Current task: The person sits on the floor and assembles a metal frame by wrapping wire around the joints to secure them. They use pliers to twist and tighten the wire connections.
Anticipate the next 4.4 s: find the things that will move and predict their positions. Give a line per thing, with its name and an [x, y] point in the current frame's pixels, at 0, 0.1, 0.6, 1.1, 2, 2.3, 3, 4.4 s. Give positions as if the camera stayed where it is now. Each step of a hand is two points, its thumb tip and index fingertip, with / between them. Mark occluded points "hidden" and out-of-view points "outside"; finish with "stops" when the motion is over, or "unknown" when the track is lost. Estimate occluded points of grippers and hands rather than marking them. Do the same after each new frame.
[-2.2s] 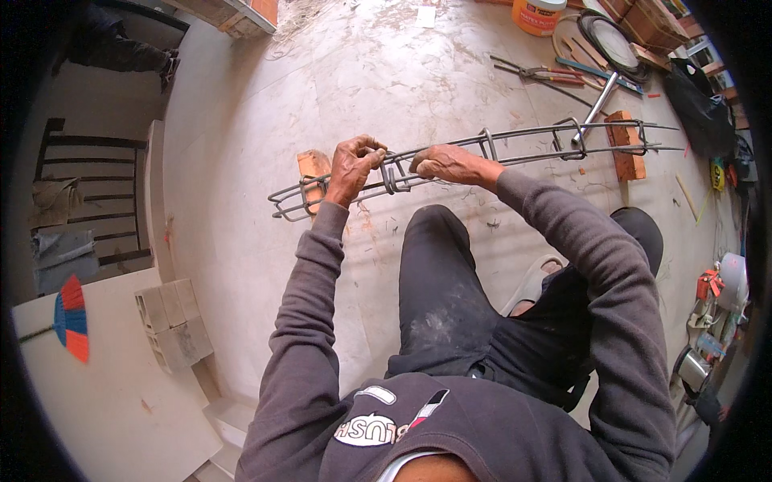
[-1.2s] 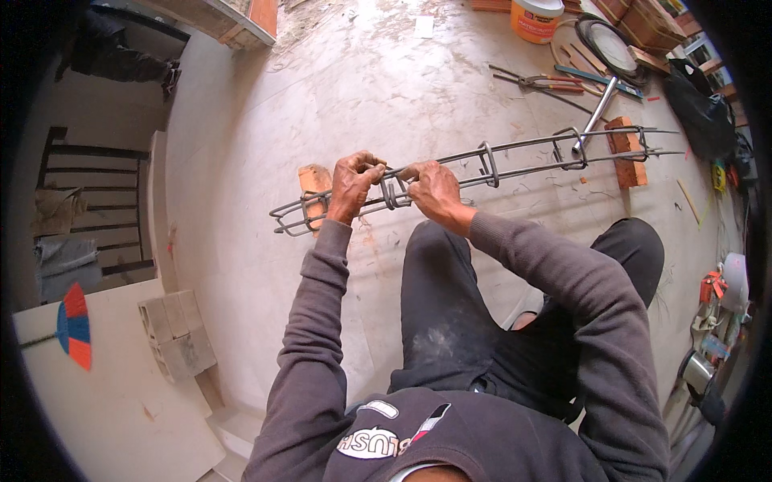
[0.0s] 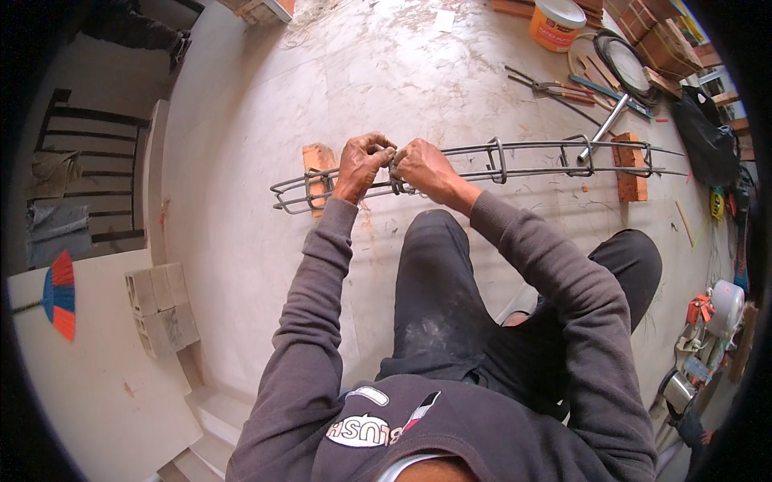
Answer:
thin tie wire: [393, 161] [390, 166] [392, 197] [397, 211] [382, 145] [379, 157] [377, 140] [362, 153]
right hand: [395, 169]/[403, 172] [389, 173]/[394, 176] [382, 176]/[371, 180] [378, 169]/[369, 173] [391, 132]/[394, 131] [363, 133]/[369, 135] [378, 116]/[380, 119] [354, 135]/[356, 136]

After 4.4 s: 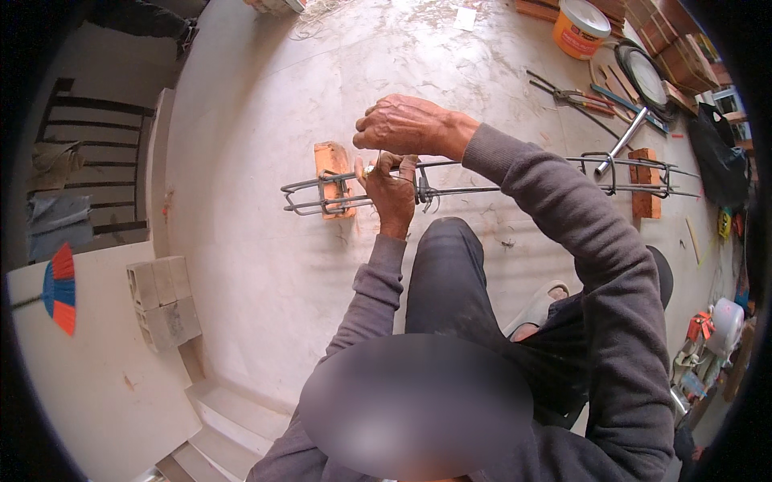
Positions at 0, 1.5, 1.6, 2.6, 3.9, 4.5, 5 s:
thin tie wire: [380, 157] [408, 141] [409, 141] [418, 205] [428, 208] [459, 193] [429, 185]
steel rebar frame: [480, 176] [480, 175] [479, 175] [493, 174] stops
right hand: [373, 138]/[375, 139] [417, 114]/[422, 117] [421, 115]/[427, 118] [406, 162]/[411, 167] [457, 220]/[440, 207] [501, 206]/[501, 205] [451, 198]/[435, 180]

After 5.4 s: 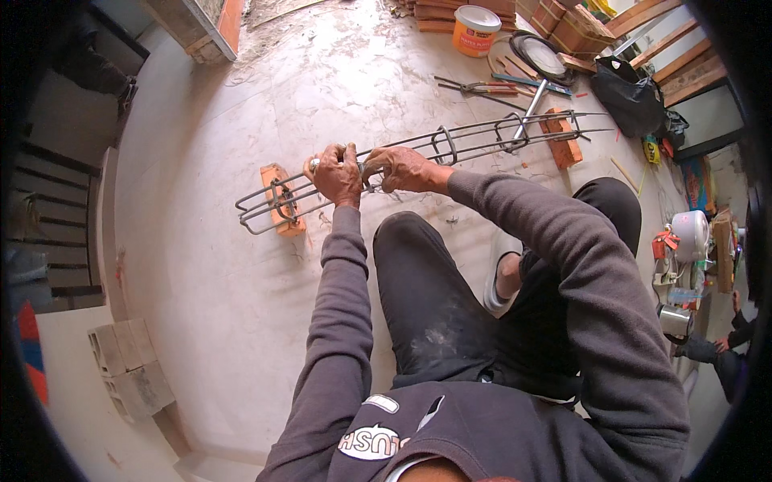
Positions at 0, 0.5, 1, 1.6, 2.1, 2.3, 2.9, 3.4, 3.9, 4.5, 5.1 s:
red-handled pliers: [490, 88] [490, 88] [490, 88] [490, 88] [490, 88] [490, 88] [490, 88] [481, 88] [484, 98] [478, 64] [489, 48]
thin tie wire: [365, 176] [363, 141] [356, 178] [350, 219] [368, 213] [377, 218] [364, 227] [360, 230] [367, 227] [372, 226] [384, 207]
steel rebar frame: [425, 149] [421, 156] [443, 143] [426, 157] [442, 153] [438, 157] [439, 161] [435, 164] [438, 167] [438, 162] [419, 155]
left hand: [352, 145]/[346, 155] [349, 148]/[344, 160] [337, 164]/[332, 168] [321, 169]/[313, 162] [354, 149]/[347, 154] [330, 151]/[335, 162] [333, 160]/[333, 171] [326, 168]/[329, 177] [325, 168]/[329, 178] [336, 167]/[337, 176] [350, 152]/[344, 164]
right hand: [383, 186]/[369, 180] [365, 121]/[375, 117] [396, 166]/[396, 173] [494, 169]/[490, 167] [520, 192]/[520, 184] [485, 196]/[484, 187] [522, 95]/[521, 91] [492, 96]/[486, 88] [482, 100]/[481, 94] [485, 67]/[486, 69] [486, 33]/[468, 34]

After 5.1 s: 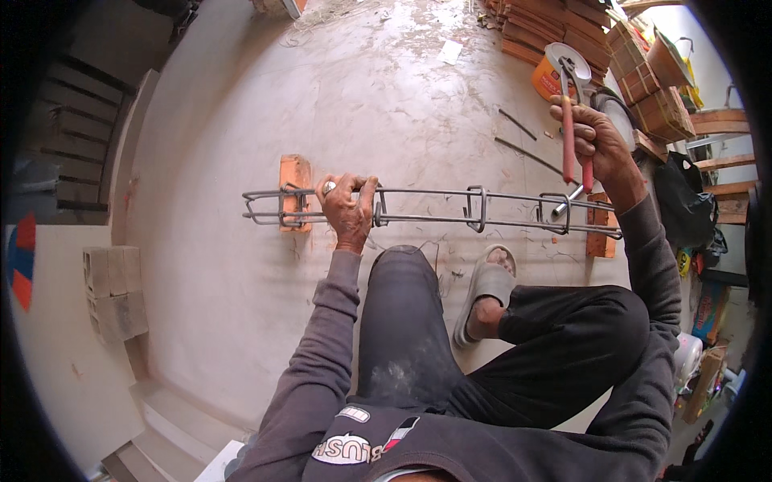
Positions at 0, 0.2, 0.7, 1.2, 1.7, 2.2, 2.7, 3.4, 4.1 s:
red-handled pliers: [573, 123] [597, 71] [476, 118] [413, 126] [397, 127] [390, 128] [386, 125] [377, 129] [389, 130]
thin tie wire: [392, 249] [413, 251] [409, 252] [376, 246] [372, 247] [368, 248] [363, 243] [353, 235] [357, 231]
left hand: [376, 178]/[367, 188] [379, 178]/[371, 188] [386, 186]/[374, 186] [365, 185]/[363, 173] [366, 184]/[364, 172] [367, 183]/[368, 172] [372, 199]/[367, 175] [370, 196]/[383, 185] [374, 191]/[382, 183]
right hand: [576, 101]/[555, 91] [602, 65]/[573, 48] [510, 127]/[479, 90] [422, 118]/[402, 102] [407, 118]/[389, 110] [400, 116]/[386, 114] [406, 78]/[384, 83] [382, 92]/[382, 84] [425, 126]/[407, 121]

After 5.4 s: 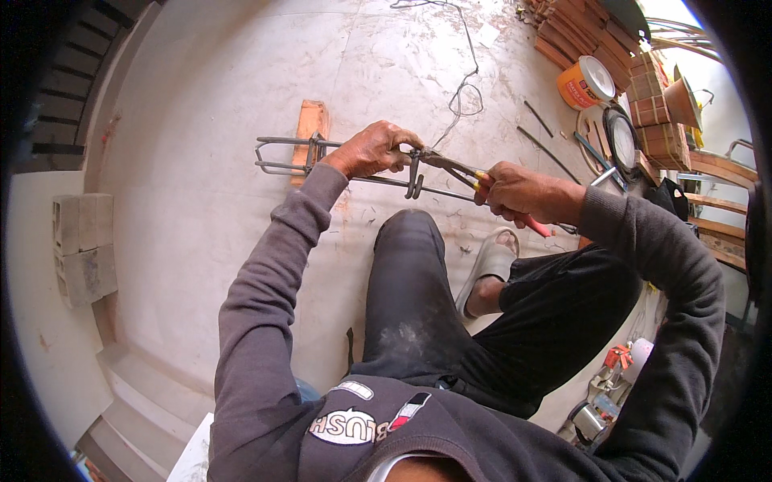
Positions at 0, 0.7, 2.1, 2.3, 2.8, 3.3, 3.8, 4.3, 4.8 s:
red-handled pliers: [480, 182] [489, 180] [475, 117] [479, 122] [480, 115] [469, 107] [493, 142] [491, 133] [479, 115]
thin tie wire: [464, 96] [463, 95] [497, 160] [496, 156] [471, 171] [447, 185] [435, 100] [426, 92] [413, 85]
left hand: [409, 160]/[420, 149] [477, 180]/[485, 132] [445, 169]/[423, 146] [444, 177]/[422, 131] [484, 122]/[475, 99] [432, 101]/[420, 82] [458, 246]/[472, 218] [489, 136]/[488, 115] [487, 131]/[479, 99]
right hand: [495, 202]/[485, 206] [498, 187]/[494, 187] [511, 104]/[508, 106] [534, 111]/[526, 119] [512, 105]/[506, 93] [484, 93]/[483, 79] [526, 158]/[521, 159] [524, 142]/[523, 132] [501, 113]/[500, 96]

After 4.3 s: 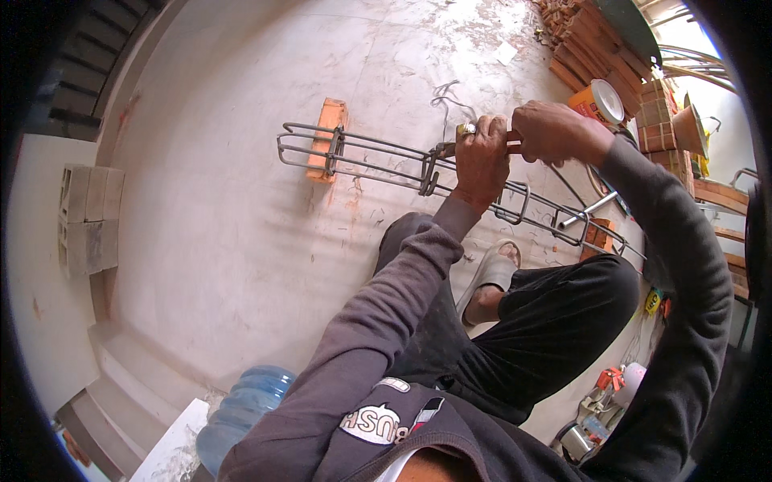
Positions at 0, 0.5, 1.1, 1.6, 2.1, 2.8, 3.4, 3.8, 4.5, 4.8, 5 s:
red-handled pliers: [504, 142] [495, 124] [500, 125] [479, 110] [467, 105] [491, 124] [507, 148] [504, 139] [509, 147] [502, 140] [507, 152]
thin tie wire: [448, 99] [436, 90] [474, 123] [506, 156] [478, 132] [497, 123] [512, 127] [522, 130] [499, 61] [490, 109] [484, 139]
left hand: [502, 146]/[503, 125] [501, 140]/[496, 109] [511, 128]/[494, 100] [503, 119]/[490, 100] [448, 189]/[433, 144] [443, 171]/[434, 129] [519, 154]/[518, 111] [508, 142]/[509, 129] [515, 146]/[505, 107] [493, 147]/[494, 117] [449, 137]/[434, 98]
right hand: [535, 152]/[534, 144] [515, 124]/[516, 107] [521, 130]/[526, 121] [498, 92]/[490, 84] [482, 91]/[484, 82] [510, 111]/[508, 117] [543, 162]/[543, 165] [533, 136]/[527, 117] [526, 148]/[537, 133] [530, 133]/[527, 124] [544, 161]/[545, 168]

